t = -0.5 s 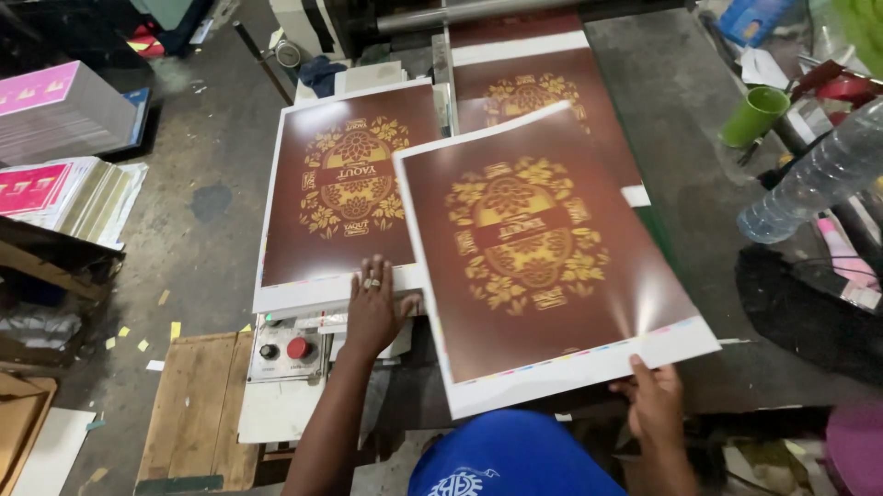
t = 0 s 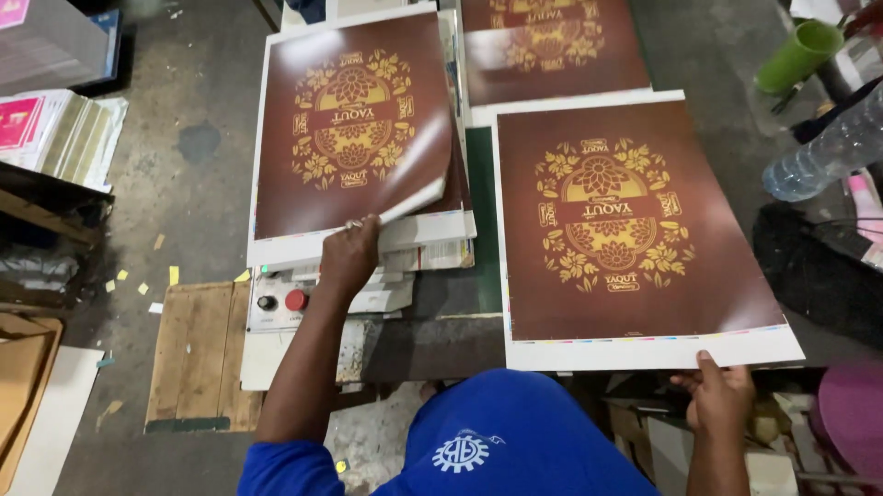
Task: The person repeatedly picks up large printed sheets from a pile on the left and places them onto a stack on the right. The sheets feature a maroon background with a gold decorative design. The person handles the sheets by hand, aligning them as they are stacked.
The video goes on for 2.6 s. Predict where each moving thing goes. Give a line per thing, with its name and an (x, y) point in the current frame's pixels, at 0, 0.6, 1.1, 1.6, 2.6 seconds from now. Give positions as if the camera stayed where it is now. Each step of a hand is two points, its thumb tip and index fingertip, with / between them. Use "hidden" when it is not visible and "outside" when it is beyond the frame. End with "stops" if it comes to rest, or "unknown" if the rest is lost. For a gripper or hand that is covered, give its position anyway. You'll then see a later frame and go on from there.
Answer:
maroon sheet with gold design: (618, 227) (576, 185) (601, 118) stops
maroon sheet with gold design: (355, 131) (353, 137) (406, 189) (513, 206) (596, 223)
maroon sheet with gold design: hidden hidden (271, 151) (271, 151) (360, 152)
left hand: (375, 229)/(373, 222) (380, 251)/(383, 241) (472, 301)/(473, 282) (427, 249)/(419, 231) (371, 247)/(369, 233)
right hand: (702, 352)/(710, 341) (655, 291)/(660, 281) (571, 306)/(568, 288) (613, 317)/(609, 310) (677, 345)/(681, 333)

